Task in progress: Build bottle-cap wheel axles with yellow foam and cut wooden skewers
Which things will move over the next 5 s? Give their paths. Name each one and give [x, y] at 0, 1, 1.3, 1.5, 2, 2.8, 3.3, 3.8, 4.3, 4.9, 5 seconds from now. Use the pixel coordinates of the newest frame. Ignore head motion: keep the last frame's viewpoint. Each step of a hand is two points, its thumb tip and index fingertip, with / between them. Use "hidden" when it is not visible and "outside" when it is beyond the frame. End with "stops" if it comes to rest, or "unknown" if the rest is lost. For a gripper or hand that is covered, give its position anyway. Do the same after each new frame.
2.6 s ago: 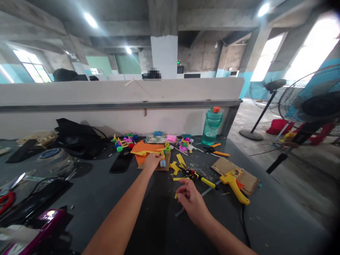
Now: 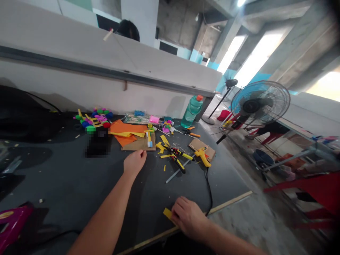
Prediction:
yellow-and-black handled pliers: [176, 154] [176, 154] [176, 154] [176, 154] [172, 151] [176, 147] [171, 137] stops
long yellow foam strip: [168, 214] [167, 208] [166, 206] [166, 205] [155, 170] stops
left hand: [145, 152]/[143, 159] [144, 153]/[141, 160] [145, 152]/[142, 159] [144, 152]/[142, 159] [142, 151]/[142, 156] [143, 153]/[143, 154] [143, 152]/[143, 153] [150, 144]/[159, 140] [144, 145]/[154, 140] [153, 147]/[154, 155] [149, 146]/[151, 155]

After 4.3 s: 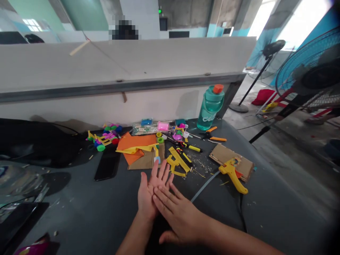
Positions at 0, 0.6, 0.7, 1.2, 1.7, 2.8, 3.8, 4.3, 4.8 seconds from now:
yellow hot glue gun: [231, 172] [231, 172] [231, 172] [231, 172] [231, 172] [231, 172] [231, 173] [232, 159] [229, 163]
long yellow foam strip: [163, 197] [163, 197] [163, 197] hidden hidden [153, 198] [173, 178] stops
left hand: [144, 171]/[158, 159] [155, 171]/[158, 182] [151, 170]/[155, 182] [176, 184]/[176, 173] [182, 191]/[181, 191] [140, 169]/[145, 178] [162, 176]/[163, 181] stops
right hand: [160, 247]/[153, 198] [193, 170]/[186, 163] [192, 170]/[185, 164] [194, 172]/[177, 167] [202, 168]/[176, 166] [166, 199]/[155, 187] [230, 180]/[239, 177] [235, 171]/[241, 170] [194, 172]/[193, 164]

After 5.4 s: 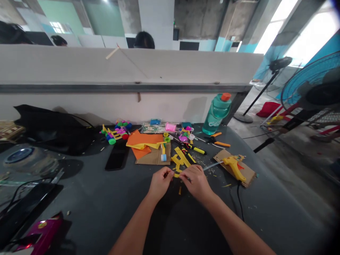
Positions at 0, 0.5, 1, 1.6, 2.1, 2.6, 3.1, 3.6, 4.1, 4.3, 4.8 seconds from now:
left hand: [173, 172]/[173, 178] [174, 173]/[174, 178] [179, 178]/[180, 180] [176, 176]/[177, 181] [176, 174]/[175, 181] [176, 176]/[177, 180] [177, 176]/[178, 183] [179, 176]/[180, 179] [178, 177]/[175, 184] [173, 173]/[174, 182] [158, 165]/[159, 161]
right hand: [181, 176]/[181, 179] [183, 175]/[176, 173] [183, 178]/[181, 179] [181, 178]/[179, 180] [181, 178]/[180, 182] [180, 179]/[178, 180] [180, 178]/[175, 174] [182, 178]/[179, 180] [179, 182]/[174, 179] [185, 176]/[183, 179] [186, 167]/[183, 165]

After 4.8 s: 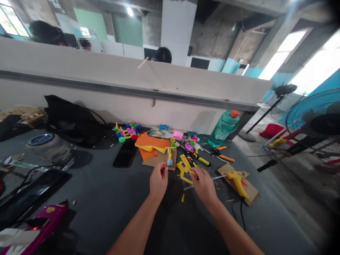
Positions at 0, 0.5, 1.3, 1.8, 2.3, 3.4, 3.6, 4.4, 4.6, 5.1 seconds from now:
yellow toy frame with bottle-cap wheels: [169, 157] [169, 157] [176, 171] [184, 185] stops
left hand: [166, 168]/[166, 165] [163, 168]/[165, 165] [173, 166]/[179, 172] [186, 178]/[189, 183] [190, 183]/[190, 186] [190, 184]/[191, 188] [189, 183]/[191, 186] [189, 184]/[190, 189] stops
right hand: [192, 174]/[190, 172] [173, 154]/[171, 149] [180, 166]/[178, 160] [189, 178]/[188, 175] [192, 179]/[191, 168] [190, 181]/[186, 170] [189, 180]/[186, 169] [188, 182]/[186, 171] stops

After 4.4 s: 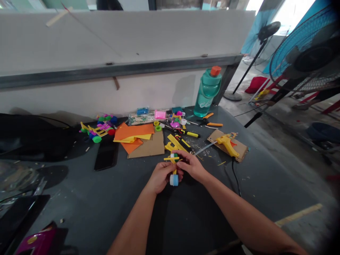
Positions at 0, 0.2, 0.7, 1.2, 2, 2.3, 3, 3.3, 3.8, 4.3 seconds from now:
yellow toy frame with bottle-cap wheels: [174, 169] [176, 170] [176, 167] [175, 167] [171, 165] [170, 166] [170, 165] [172, 163] [172, 164] [164, 158]
left hand: [178, 165]/[180, 169] [179, 164]/[182, 169] [180, 166]/[182, 168] [177, 165]/[180, 164] [173, 162]/[177, 164] [174, 164]/[177, 166] [174, 164]/[175, 165] [173, 164]/[176, 166] [174, 166]/[175, 168] [166, 157]/[167, 153]
right hand: [176, 163]/[172, 153] [175, 163]/[173, 153] [175, 162]/[174, 153] [176, 161]/[175, 151] [179, 158]/[176, 150] [178, 160]/[175, 152] [179, 160]/[176, 152] [181, 158]/[179, 150] [180, 159]/[178, 151] [171, 169]/[172, 155]

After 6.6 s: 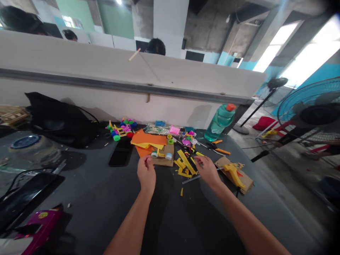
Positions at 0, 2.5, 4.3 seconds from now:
orange and yellow foam sheets: [148, 142] [149, 142] [137, 153]
left hand: [149, 159]/[151, 157] [136, 157]/[138, 154] [134, 155]/[135, 153]
right hand: [197, 162]/[193, 158] [165, 150]/[169, 143] unknown

